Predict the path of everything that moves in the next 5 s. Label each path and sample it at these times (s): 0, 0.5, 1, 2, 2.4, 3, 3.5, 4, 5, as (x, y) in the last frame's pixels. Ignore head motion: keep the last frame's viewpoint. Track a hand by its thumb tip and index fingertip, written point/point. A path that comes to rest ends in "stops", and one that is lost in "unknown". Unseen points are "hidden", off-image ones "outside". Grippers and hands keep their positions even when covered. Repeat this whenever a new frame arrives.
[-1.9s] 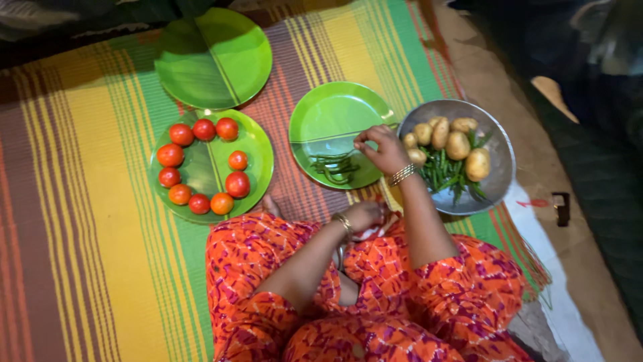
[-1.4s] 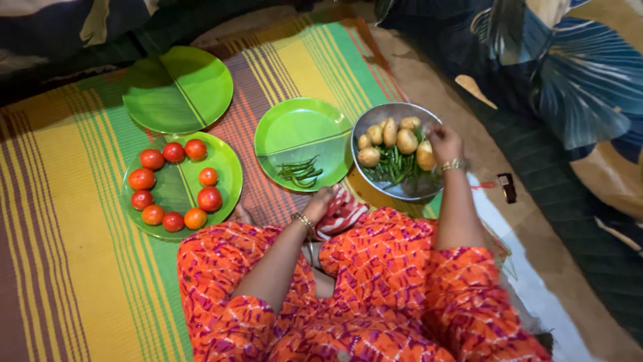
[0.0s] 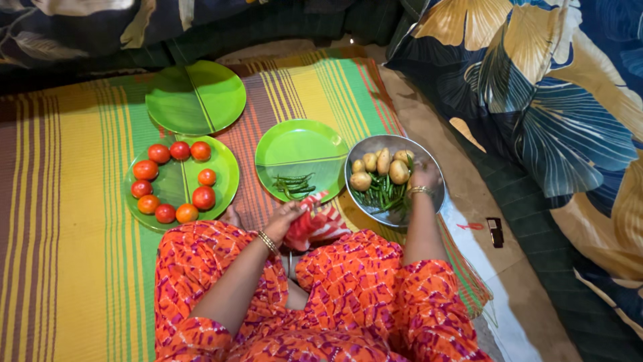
green chili: hidden hidden (417, 141) (306, 225) (302, 231) (322, 203) (334, 195) (329, 193) (333, 190)
left hand: (304, 208)/(306, 211) (308, 210)/(316, 212) (303, 201)/(314, 204) (309, 198)/(318, 195) (308, 201)/(319, 201) (312, 204)/(320, 205) (320, 210)/(330, 209) (314, 211)/(322, 211) (302, 194)/(310, 195)
right hand: (415, 155)/(424, 156) (386, 163)/(398, 155) (434, 137)/(433, 136) (316, 202)/(314, 196) (315, 201)/(319, 201) (323, 194)/(325, 194) (344, 182)/(348, 183) (341, 182)/(340, 184) (350, 173)/(348, 174)

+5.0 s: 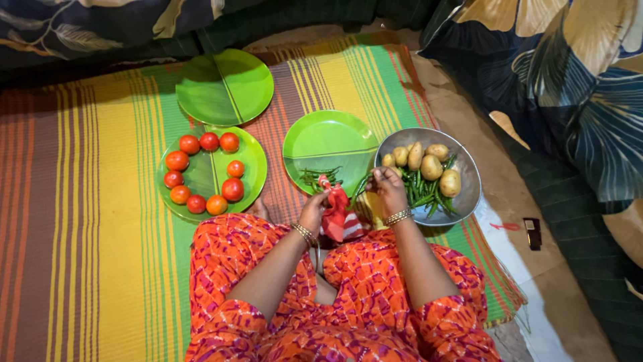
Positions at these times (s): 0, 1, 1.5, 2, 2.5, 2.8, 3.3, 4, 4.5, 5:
red and white cloth: (339, 216) (346, 230) (345, 218) (344, 226) (341, 231) (344, 234) (342, 229) (345, 216) stops
green chili: (359, 189) (354, 203) (349, 214) (340, 223) (345, 223) (355, 210) (355, 189) (314, 164) stops
left hand: (326, 192)/(334, 194) (346, 211)/(356, 209) (340, 197)/(348, 197) (344, 204)/(352, 208) (345, 209)/(354, 209) (347, 216)/(358, 219) (351, 232)/(358, 237) (359, 230)/(365, 231) (355, 239)/(359, 240) (355, 240)/(361, 238)
right hand: (377, 172)/(374, 173) (366, 181)/(364, 184) (354, 189)/(352, 193) (347, 194)/(346, 196) (349, 191)/(349, 194) (353, 184)/(351, 188) (372, 171)/(371, 174) (326, 148)/(329, 151) (334, 158)/(335, 159) (333, 168)/(335, 166)

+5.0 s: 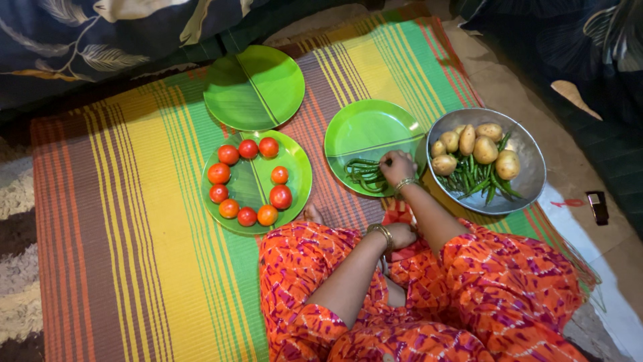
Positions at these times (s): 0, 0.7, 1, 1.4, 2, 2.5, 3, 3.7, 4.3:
red and white cloth: (399, 216) (402, 227) (401, 235) (401, 230) (401, 234) (411, 233) (403, 209) (409, 201) (405, 201)
green chili: hidden hidden hidden hidden (482, 163) (467, 155) (426, 192) (406, 187) (410, 197)
left hand: (414, 238)/(419, 235) (410, 234)/(407, 242) (395, 217)/(396, 214) (390, 215)/(383, 215) (382, 242)/(379, 248) (399, 222)/(395, 223) (395, 183)/(409, 181) (407, 177)/(412, 179) (404, 178)/(406, 181)
right hand: (381, 165)/(383, 162) (470, 157)/(475, 154) (465, 174)/(466, 171) (459, 182)/(463, 177) (496, 158)/(492, 161) (489, 152)/(484, 155) (439, 174)/(434, 175) (419, 172)/(419, 172) (415, 177)/(414, 178)

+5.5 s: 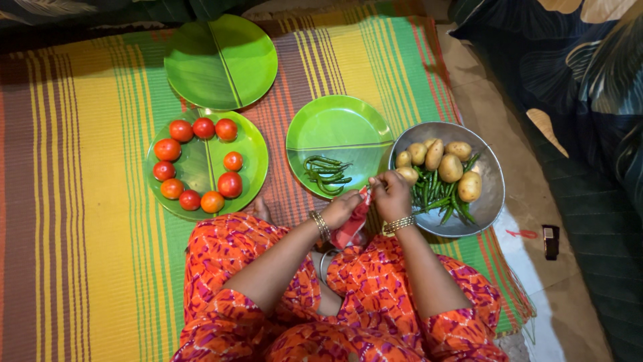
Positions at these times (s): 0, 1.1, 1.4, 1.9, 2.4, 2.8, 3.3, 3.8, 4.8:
green chili: hidden (361, 170) (356, 184) (360, 184) (365, 184) (368, 184) (371, 182) (365, 176) (359, 182)
left hand: (358, 196)/(361, 202) (353, 192)/(356, 192) (354, 193)/(351, 185) (356, 191)/(357, 176) (358, 193)/(363, 190) (356, 194)/(365, 194) (356, 195)/(364, 197) (353, 192)/(363, 190) (347, 185)/(357, 181)
right hand: (372, 179)/(378, 181) (382, 173)/(382, 173) (367, 185)/(367, 183) (370, 180)/(370, 179) (366, 186)/(365, 183) (372, 176)/(375, 178) (381, 173)/(385, 174) (375, 177)/(374, 165) (367, 185)/(363, 176)

